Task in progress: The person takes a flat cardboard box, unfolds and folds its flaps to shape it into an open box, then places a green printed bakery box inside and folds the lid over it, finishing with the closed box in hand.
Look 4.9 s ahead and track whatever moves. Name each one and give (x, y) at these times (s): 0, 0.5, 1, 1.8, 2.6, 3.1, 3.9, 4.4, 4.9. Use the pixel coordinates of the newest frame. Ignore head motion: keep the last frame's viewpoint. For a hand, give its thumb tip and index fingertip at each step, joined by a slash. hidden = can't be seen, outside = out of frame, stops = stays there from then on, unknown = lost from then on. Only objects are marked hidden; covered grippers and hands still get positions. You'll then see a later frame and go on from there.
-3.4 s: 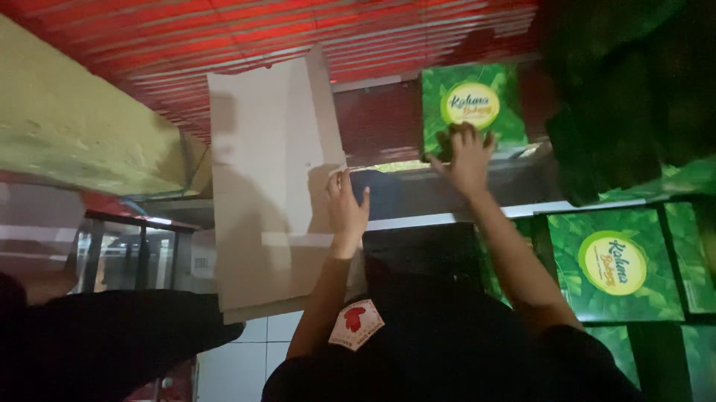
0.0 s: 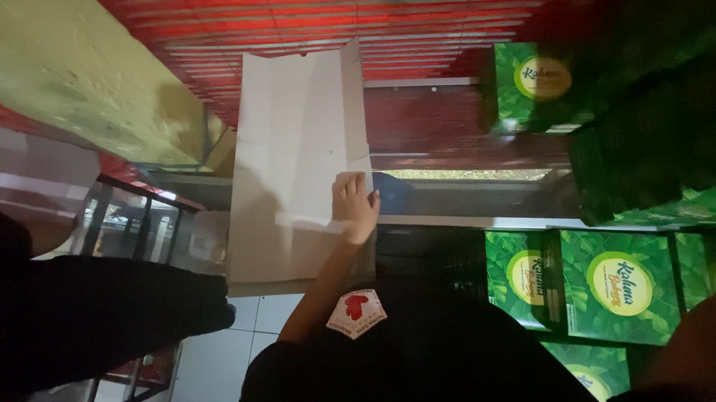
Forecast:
left hand: (379, 191)/(364, 174) (379, 191)/(363, 173) (377, 188)/(366, 173) (376, 195)/(356, 181) (378, 201)/(361, 181) (358, 206)/(357, 199) (351, 206)/(351, 208) (347, 206)/(349, 212) (337, 207)/(340, 215)

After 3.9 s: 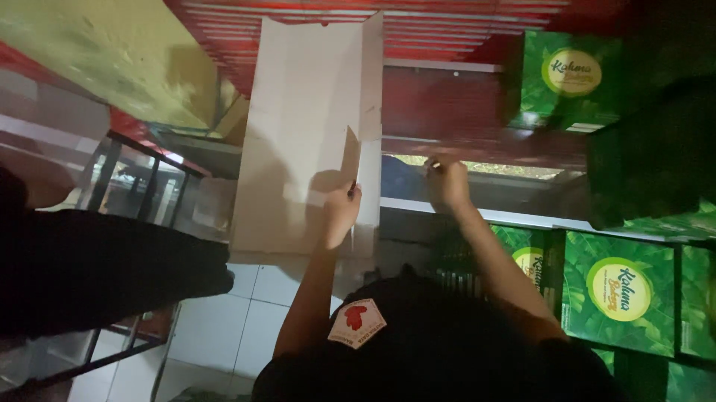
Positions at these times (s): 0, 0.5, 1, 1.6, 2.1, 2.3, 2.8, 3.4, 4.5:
foldable green bakery box with white inside: (309, 143) (310, 140) (310, 137) (312, 136) (317, 134) (319, 133) (321, 128) (325, 123) (330, 126)
left hand: (358, 187)/(358, 189) (355, 187)/(356, 193) (345, 187)/(347, 195) (379, 235)/(375, 206) (345, 218)/(349, 216) (365, 224)/(358, 226) (366, 213)/(355, 221) (370, 194)/(364, 205) (372, 203)/(371, 205)
right hand: (429, 171)/(426, 165) (424, 155)/(424, 149) (347, 184)/(356, 176) (370, 170)/(371, 178) (394, 213)/(395, 202) (398, 218)/(399, 209) (385, 217)/(388, 214) (381, 211)/(378, 211) (378, 205)/(384, 210)

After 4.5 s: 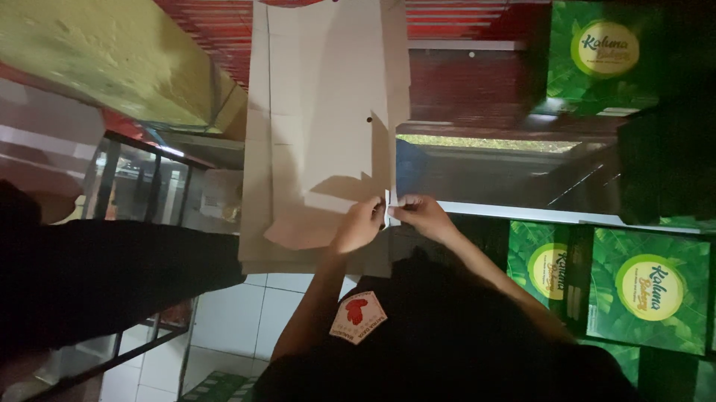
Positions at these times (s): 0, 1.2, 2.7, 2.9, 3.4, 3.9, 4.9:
foldable green bakery box with white inside: (336, 127) (330, 136) (334, 139) (335, 136) (331, 143) (327, 148) (321, 156)
left hand: (385, 209)/(384, 209) (291, 228)/(267, 215) (317, 249)/(311, 247) (316, 260)/(313, 260) (324, 251)/(322, 248) (321, 254)/(319, 256) (310, 243)/(288, 230)
right hand: (392, 212)/(398, 215) (388, 213)/(399, 187) (324, 251)/(326, 250) (325, 252)/(343, 252) (320, 260)/(326, 258) (327, 254)/(332, 249) (358, 207)/(368, 185)

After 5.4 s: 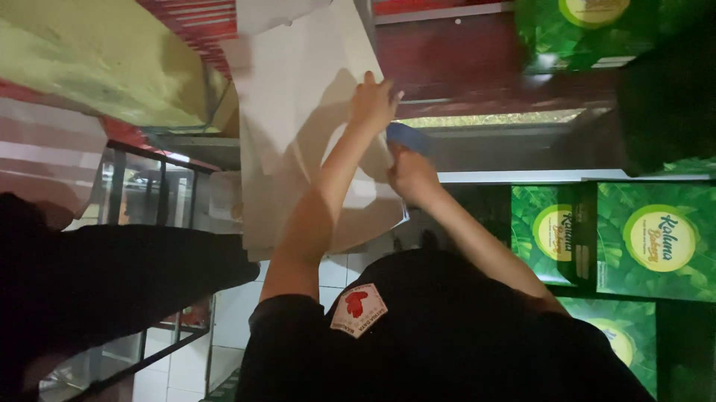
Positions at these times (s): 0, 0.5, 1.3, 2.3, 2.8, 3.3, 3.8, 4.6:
foldable green bakery box with white inside: (319, 134) (324, 145) (310, 172) (310, 167) (313, 191) (311, 181) (311, 170) (299, 196)
left hand: (397, 95)/(390, 91) (362, 127)/(348, 111) (386, 180)/(383, 165) (370, 182)/(371, 173) (373, 175)/(375, 178) (358, 171)/(372, 168) (376, 171)/(378, 176) (346, 192)/(332, 172)
right hand: (395, 173)/(390, 146) (392, 155)/(395, 155) (385, 160)/(384, 163) (383, 170)/(387, 178) (381, 179)/(381, 176) (380, 179)/(385, 165) (380, 180)/(385, 173) (370, 177)/(363, 156)

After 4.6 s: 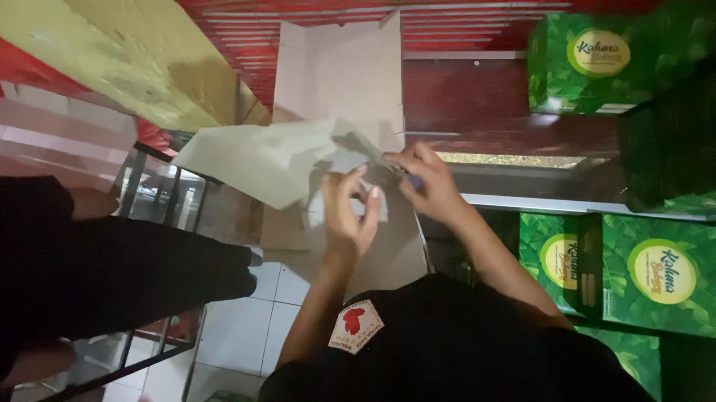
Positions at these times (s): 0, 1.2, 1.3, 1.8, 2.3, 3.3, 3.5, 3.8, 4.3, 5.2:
foldable green bakery box with white inside: (330, 190) (333, 211) (332, 213) (320, 223) (319, 207) (335, 190) (339, 187) (342, 184) stops
left hand: (375, 188)/(365, 168) (370, 207)/(363, 208) (363, 209)/(360, 211) (355, 212)/(352, 201) (251, 192)/(192, 222) (274, 204)/(267, 199) (284, 204)/(276, 205) (289, 201)/(276, 205) (288, 204)/(274, 205) (286, 201)/(278, 200)
right hand: (396, 181)/(392, 160) (372, 197)/(387, 199) (369, 198)/(383, 199) (364, 221)/(372, 206) (384, 201)/(399, 184) (307, 208)/(304, 190) (312, 211)/(308, 196) (313, 211)/(310, 192) (312, 213)/(306, 192) (311, 201)/(312, 196)

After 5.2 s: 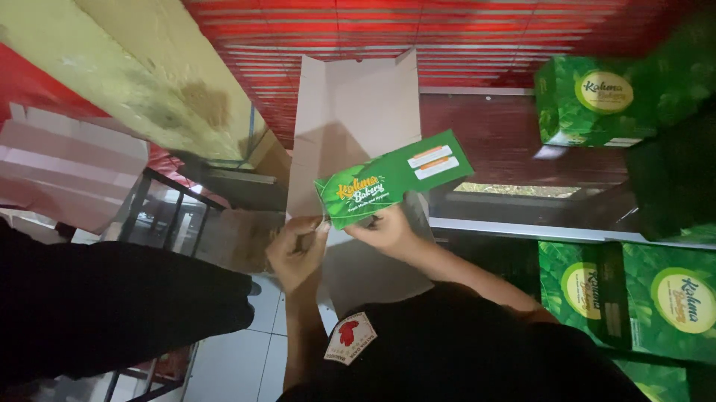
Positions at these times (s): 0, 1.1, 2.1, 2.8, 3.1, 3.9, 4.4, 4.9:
foldable green bakery box with white inside: (380, 207) (352, 207) (378, 192) (394, 201) (395, 200) (385, 205) (394, 205) (400, 215)
left hand: (324, 227)/(316, 226) (324, 229)/(307, 220) (307, 245)/(302, 237) (321, 221)/(325, 236) (322, 224)/(323, 242) (314, 229)/(322, 251) (320, 231)/(323, 237) (337, 242)/(332, 223)
right hand: (345, 227)/(347, 223) (327, 213)/(326, 204) (355, 203)/(357, 199) (338, 238)/(343, 232) (340, 239)/(345, 237) (349, 242)/(341, 233) (349, 238)/(340, 229) (338, 244)/(331, 231)

